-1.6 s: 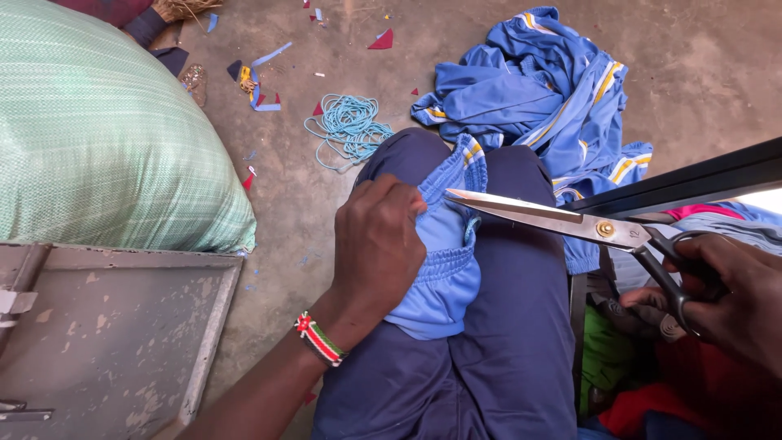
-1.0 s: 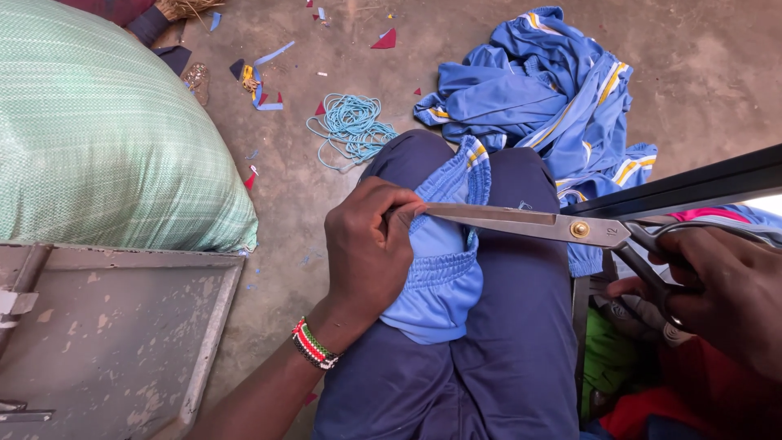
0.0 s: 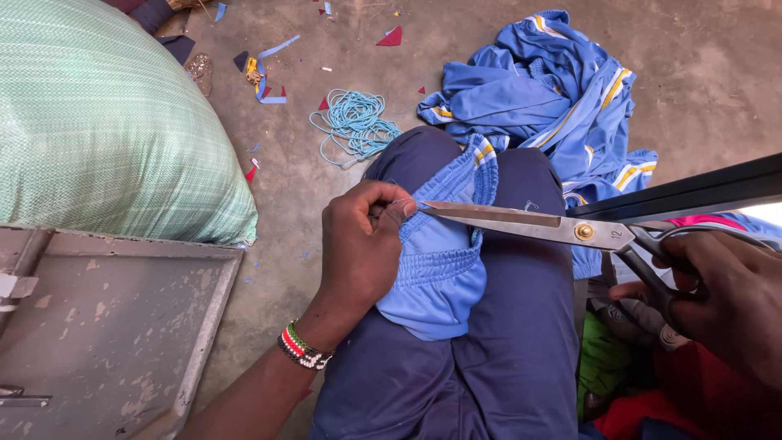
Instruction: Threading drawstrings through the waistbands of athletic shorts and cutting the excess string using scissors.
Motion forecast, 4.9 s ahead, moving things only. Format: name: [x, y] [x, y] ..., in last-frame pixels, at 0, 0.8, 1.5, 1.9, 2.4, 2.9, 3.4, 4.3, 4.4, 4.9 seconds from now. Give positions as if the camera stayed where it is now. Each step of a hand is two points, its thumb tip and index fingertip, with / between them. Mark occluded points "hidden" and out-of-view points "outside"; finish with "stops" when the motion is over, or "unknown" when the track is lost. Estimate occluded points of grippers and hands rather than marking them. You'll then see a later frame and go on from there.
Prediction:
large tailor's scissors: [580, 231] [575, 243] [559, 233] [595, 249] [582, 238] [570, 237] [592, 232] [575, 243] [569, 246] [575, 244]
left hand: [408, 202]/[412, 211] [409, 197]/[409, 202] [409, 201]/[410, 208] [422, 229]/[420, 202] [405, 211]/[408, 218] [410, 213]/[414, 222] [420, 233]/[416, 228] [405, 212]/[405, 218] [405, 213]/[405, 218] [407, 216]/[408, 223]
right hand: [616, 291]/[668, 261] [602, 306]/[650, 270] [588, 291]/[631, 284] [611, 313]/[670, 287] [632, 302]/[655, 276] [622, 294]/[657, 274] [619, 302]/[674, 271] [613, 311]/[659, 277] [615, 317]/[656, 280] [676, 320]/[665, 277]

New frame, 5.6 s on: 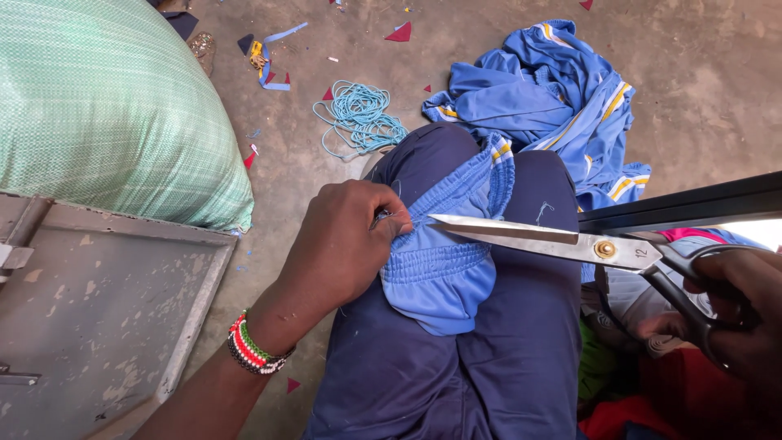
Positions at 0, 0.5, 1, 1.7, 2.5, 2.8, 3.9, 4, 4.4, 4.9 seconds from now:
large tailor's scissors: [601, 249] [597, 247] [608, 254] [517, 377] [588, 414] stops
blue athletic shorts with stripes: [446, 254] [450, 255] [447, 255] [443, 250] [524, 251] [521, 248] [523, 229] [522, 235] [513, 234] [514, 224]
light blue drawstring cord: hidden hidden hidden [493, 225] hidden hidden hidden hidden hidden [487, 255]
left hand: [406, 222]/[406, 229] [414, 221]/[419, 228] [404, 216]/[403, 226] [282, 243]/[237, 186] [571, 332]/[574, 336] [525, 265]/[515, 249] [545, 186]/[542, 179] [522, 207]/[514, 189] [532, 190]/[541, 205] [520, 177]/[427, 197]
right hand: [644, 336]/[696, 279] [655, 342]/[704, 286] [659, 345]/[710, 286] [583, 429]/[589, 404] [611, 280]/[590, 244] [579, 267]/[569, 261] [546, 195]/[549, 175] [559, 190]/[565, 176] [562, 182]/[552, 182] [638, 195]/[627, 205]

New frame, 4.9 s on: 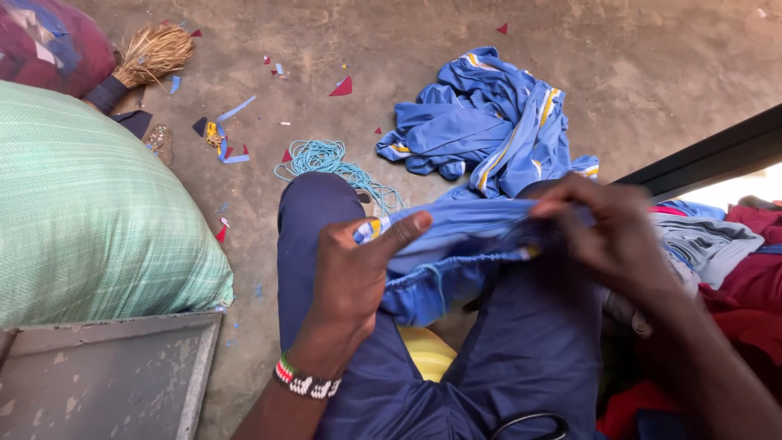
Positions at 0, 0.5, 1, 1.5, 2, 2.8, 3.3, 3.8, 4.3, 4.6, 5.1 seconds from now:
blue athletic shorts with stripes: [452, 251] [476, 227] [466, 217] [457, 219] [463, 255] [425, 248] [456, 244] [473, 240] [306, 217] [458, 236] [511, 248]
light blue drawstring cord: [436, 284] [442, 269] [449, 253] hidden hidden hidden hidden hidden hidden hidden hidden
left hand: [432, 214]/[353, 250] [465, 274]/[427, 342] [436, 174]/[431, 168] [407, 203]/[415, 181] [418, 243]/[428, 221] [485, 178]/[468, 158] [471, 174]/[480, 180] [462, 242]/[469, 279] [178, 177]/[176, 208] [556, 320]/[549, 290] [471, 189]/[468, 198]
right hand: [542, 205]/[538, 215] [553, 135]/[551, 126] [501, 150]/[518, 171] [498, 164]/[510, 173] [462, 210]/[468, 197] [485, 178]/[472, 186] [477, 165]/[449, 158] [541, 96]/[530, 133] [649, 174]/[660, 204] [482, 225]/[531, 193] [576, 205]/[631, 182]

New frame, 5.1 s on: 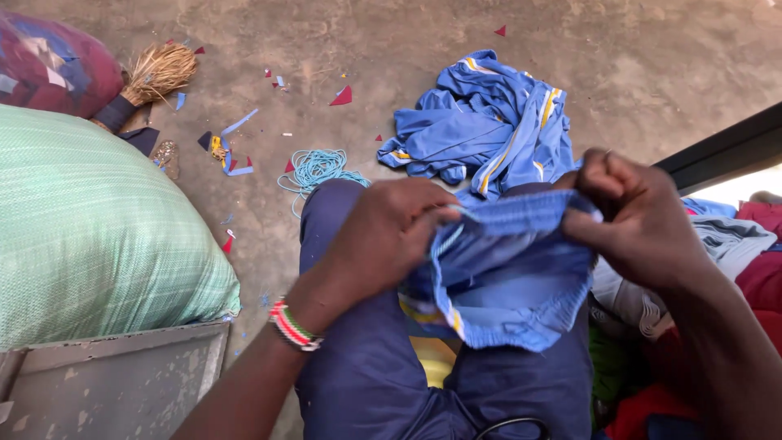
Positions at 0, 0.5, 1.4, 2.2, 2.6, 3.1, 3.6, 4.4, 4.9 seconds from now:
large tailor's scissors: [511, 429] [511, 429] [511, 429] outside [539, 354] [494, 376] [448, 364] outside outside
blue athletic shorts with stripes: [501, 269] [459, 192] [606, 257] [477, 269] stops
light blue drawstring cord: hidden [400, 205] hidden [411, 247] [355, 296] [330, 285] [329, 331] hidden hidden
left hand: [457, 211]/[456, 220] [411, 125]/[376, 132] [540, 165]/[478, 176] [385, 273]/[365, 308] [327, 329]/[321, 352] [300, 303]/[314, 328] [258, 312]/[270, 318] unknown
right hand: [567, 223]/[620, 201] [521, 190]/[540, 153] outside outside [582, 337]/[598, 387] outside/[530, 356] outside/[519, 372] unknown

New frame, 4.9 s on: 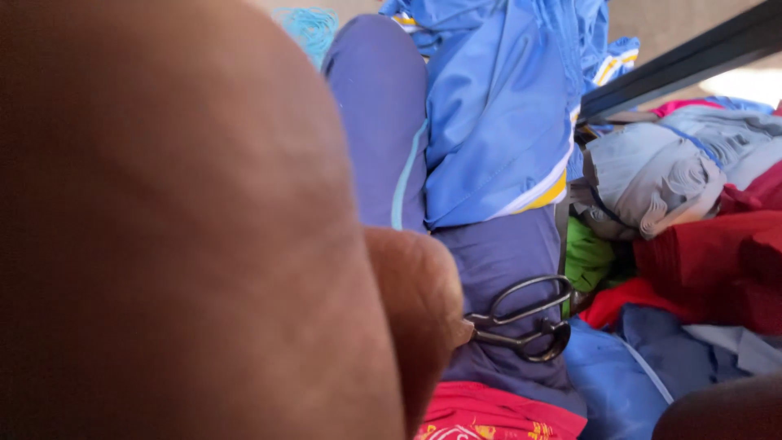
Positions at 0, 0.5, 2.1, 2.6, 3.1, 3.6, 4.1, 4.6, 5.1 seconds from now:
light blue drawstring cord: hidden [376, 52] [543, 183] [509, 64] [473, 97] [495, 125] [511, 153] [520, 157] [495, 157]
long metal threading needle: hidden [553, 203] hidden [567, 77] [438, 132] [476, 210] [481, 220] [485, 229] [471, 232]

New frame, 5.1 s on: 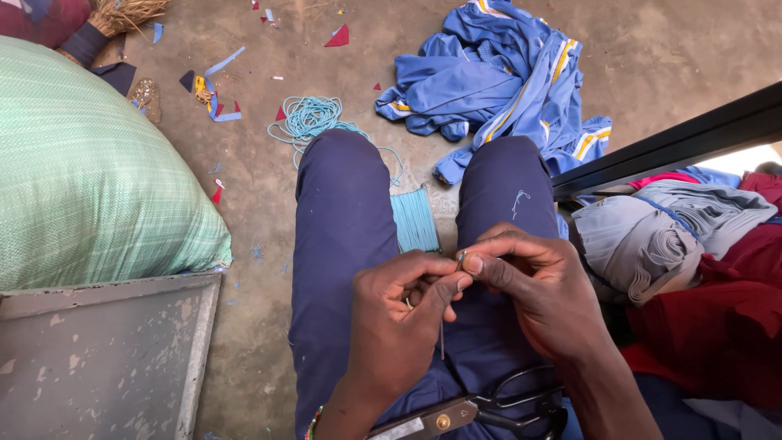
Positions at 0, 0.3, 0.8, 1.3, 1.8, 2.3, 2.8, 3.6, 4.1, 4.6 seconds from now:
blue athletic shorts with stripes: [538, 95] [538, 95] [538, 95] [538, 95] [538, 95] [544, 83] [415, 29] [468, 187] [449, 236] [458, 239]
light blue drawstring cord: [462, 257] [454, 253] [453, 250] [535, 183] [537, 133] hidden hidden hidden hidden hidden
long metal threading needle: [442, 324] [439, 331] [446, 271] [452, 219] hidden hidden hidden [528, 104] [562, 129] [599, 122]
left hand: [465, 275]/[465, 277] [460, 267]/[464, 272] [472, 274]/[456, 239] [476, 220]/[496, 208] [498, 49]/[489, 53] [482, 38]/[479, 51] outside/[399, 4] [453, 264]/[478, 250] [382, 230]/[386, 216] [407, 267]/[368, 231]
right hand: [469, 262]/[460, 265] [462, 256]/[451, 239] [477, 239]/[467, 246] [579, 179]/[575, 128] [592, 82]/[584, 95] [530, 79]/[553, 80] [412, 91]/[456, 94] [518, 150]/[497, 150] [523, 239]/[562, 212] [546, 240]/[589, 215]

